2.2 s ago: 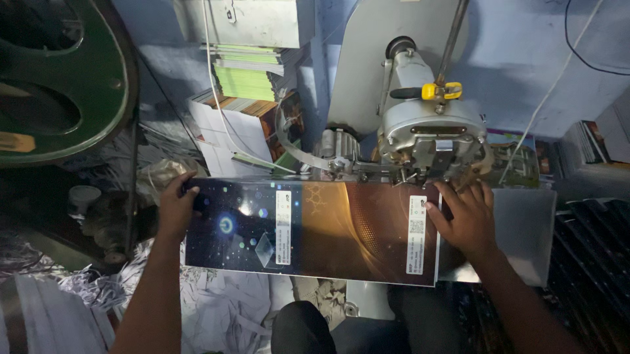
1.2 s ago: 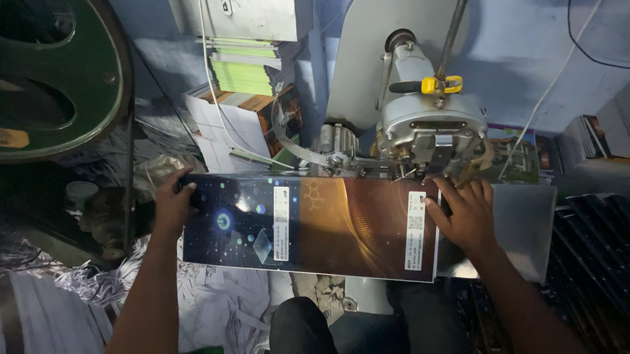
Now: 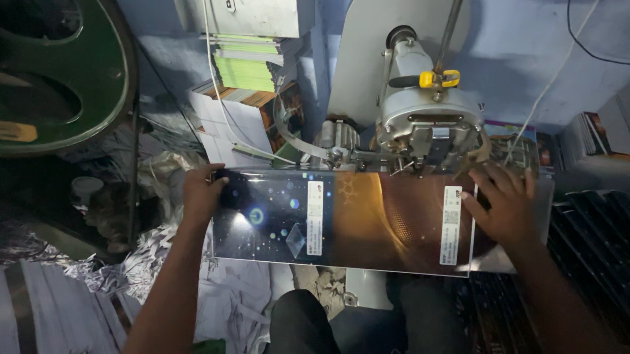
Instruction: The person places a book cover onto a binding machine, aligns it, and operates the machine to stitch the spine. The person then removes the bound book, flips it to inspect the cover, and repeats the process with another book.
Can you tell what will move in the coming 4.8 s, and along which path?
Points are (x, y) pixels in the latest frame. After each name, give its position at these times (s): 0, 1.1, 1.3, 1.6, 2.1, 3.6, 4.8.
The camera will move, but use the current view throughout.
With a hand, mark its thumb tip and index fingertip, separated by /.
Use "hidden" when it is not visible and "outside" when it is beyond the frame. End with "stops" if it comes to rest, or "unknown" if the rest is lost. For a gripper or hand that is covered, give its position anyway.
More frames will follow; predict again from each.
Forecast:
long blue and brown glossy book: (337, 220) (355, 221) (357, 220) (365, 218) (384, 218) (429, 223) (447, 225)
left hand: (226, 181)/(222, 165) (243, 182)/(238, 165) (244, 182)/(238, 165) (251, 181)/(244, 164) (268, 181)/(262, 164) (302, 193)/(303, 183) (322, 193)/(323, 187)
right hand: (464, 198)/(475, 169) (480, 197)/(493, 172) (462, 191)/(470, 173) (424, 184)/(430, 175) (445, 186)/(449, 169) (427, 187)/(437, 171) (446, 189)/(455, 169)

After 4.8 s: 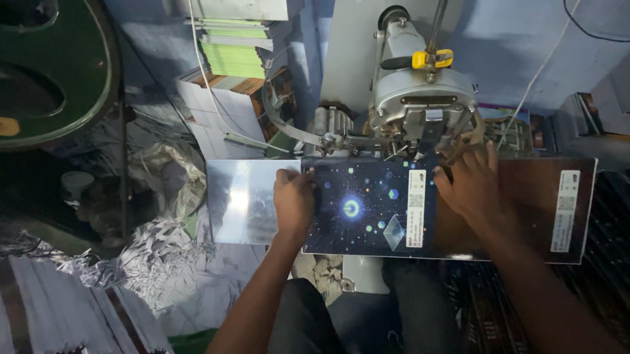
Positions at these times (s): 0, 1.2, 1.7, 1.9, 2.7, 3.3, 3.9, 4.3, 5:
long blue and brown glossy book: (439, 208) (481, 213) (486, 213) (496, 211) (524, 210) (533, 212) (552, 215) (601, 223) outside
left hand: (312, 179)/(312, 173) (347, 190)/(350, 174) (352, 188)/(356, 175) (360, 188)/(365, 176) (385, 204)/(389, 176) (388, 206)/(392, 180) (396, 213)/(400, 177) (415, 227)/(403, 175) (410, 234)/(402, 178)
right hand: (438, 173)/(447, 152) (440, 173)/(446, 155) (436, 173)/(441, 148) (415, 179)/(422, 159) (443, 178)/(453, 160) (453, 185)/(461, 162) (537, 199)/(527, 157) (602, 213)/(597, 181) outside

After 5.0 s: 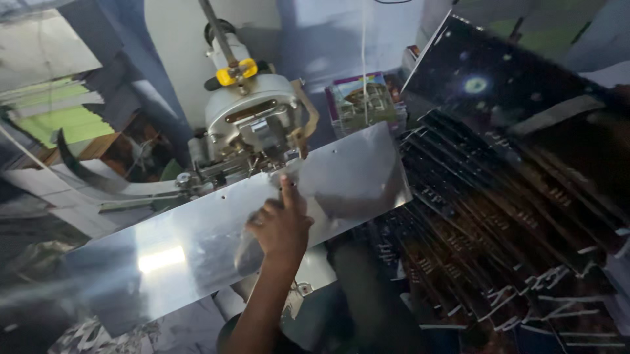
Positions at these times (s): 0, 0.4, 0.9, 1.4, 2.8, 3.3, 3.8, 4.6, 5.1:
long blue and brown glossy book: (559, 110) outside (543, 149) (537, 154) hidden hidden hidden hidden hidden
left hand: (313, 224)/(283, 178) (315, 224)/(283, 180) (314, 226)/(281, 182) (314, 224)/(281, 179) (167, 271)/(140, 246) outside unknown
right hand: (555, 150)/(561, 139) (535, 174)/(539, 163) (476, 175)/(487, 142) (381, 170)/(383, 140) (200, 233)/(180, 205) (198, 235)/(178, 211) (202, 238)/(180, 212) (206, 233)/(186, 208) (117, 292)/(121, 265)

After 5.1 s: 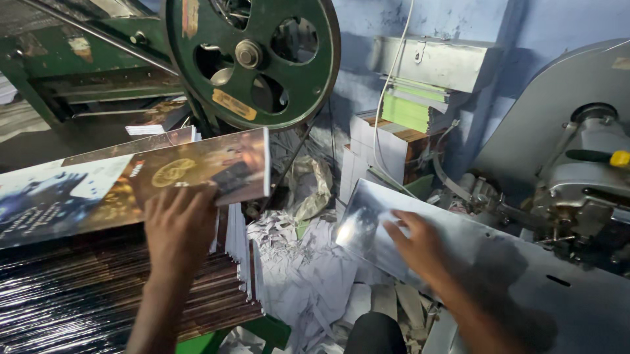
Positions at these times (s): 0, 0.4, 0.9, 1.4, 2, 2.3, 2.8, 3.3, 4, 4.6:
long blue and brown glossy book: (110, 192) (158, 195) (182, 195) (199, 191) (200, 189) (200, 188) (202, 186) stops
left hand: (213, 202)/(212, 190) (264, 216)/(261, 202) (284, 192)/(273, 193) (270, 149)/(261, 144) (266, 150)/(263, 142) (268, 150)/(265, 143) (265, 149)/(263, 137) (286, 147)/(266, 140) (278, 134)/(262, 138) (275, 133)/(260, 136)
right hand: (387, 224)/(392, 211) (305, 173)/(295, 176) (331, 185)/(328, 167) (345, 181)/(341, 166) (346, 178)/(341, 163) (348, 176)/(343, 164) (349, 171)/(359, 151) (344, 178)/(350, 149) (345, 175)/(338, 163) (342, 179)/(338, 176)

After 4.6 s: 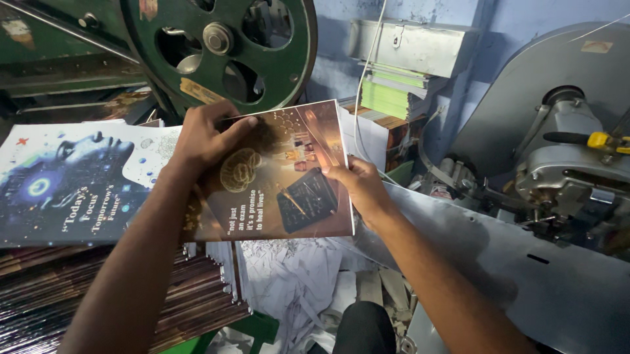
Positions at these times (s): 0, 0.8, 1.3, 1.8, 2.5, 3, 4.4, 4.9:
long blue and brown glossy book: (172, 185) (184, 184) (251, 181) (291, 190) (331, 174) (337, 193) (289, 173) (294, 171)
left hand: (251, 122)/(235, 125) (272, 138)/(249, 138) (234, 120)/(218, 110) (185, 110)/(170, 94) (166, 101)/(182, 90) (210, 92)/(212, 83) (194, 106)/(193, 90) (203, 121)/(205, 111)
right hand: (327, 170)/(322, 167) (339, 211)/(331, 210) (405, 226)/(392, 223) (437, 249)/(424, 245) (465, 253)/(450, 254) (512, 235)/(468, 242) (425, 232)/(412, 224) (411, 200)/(398, 197)

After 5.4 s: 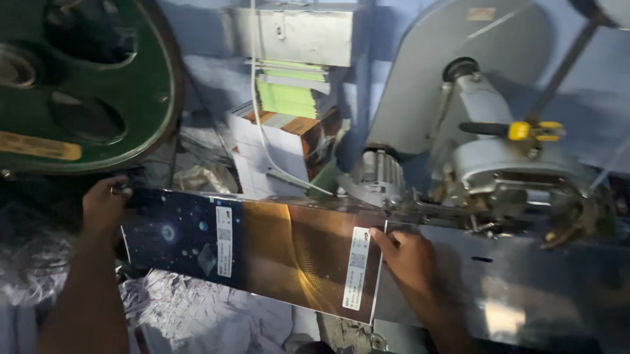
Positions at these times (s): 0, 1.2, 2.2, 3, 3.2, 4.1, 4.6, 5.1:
long blue and brown glossy book: (244, 243) (336, 270) (359, 272) (367, 274) (379, 275) (415, 282) (440, 284) (464, 287)
left hand: (129, 192)/(122, 180) (222, 211)/(221, 198) (240, 214)/(241, 200) (247, 216)/(246, 201) (257, 218)/(256, 202) (287, 220)/(284, 204) (306, 224)/(303, 207) (326, 225)/(324, 207)
right hand: (372, 231)/(387, 247) (487, 254)/(501, 263) (515, 263)/(517, 238) (525, 264)/(527, 241) (541, 264)/(548, 243) (577, 266)/(587, 240) (502, 262)/(512, 236) (526, 262)/(540, 242)

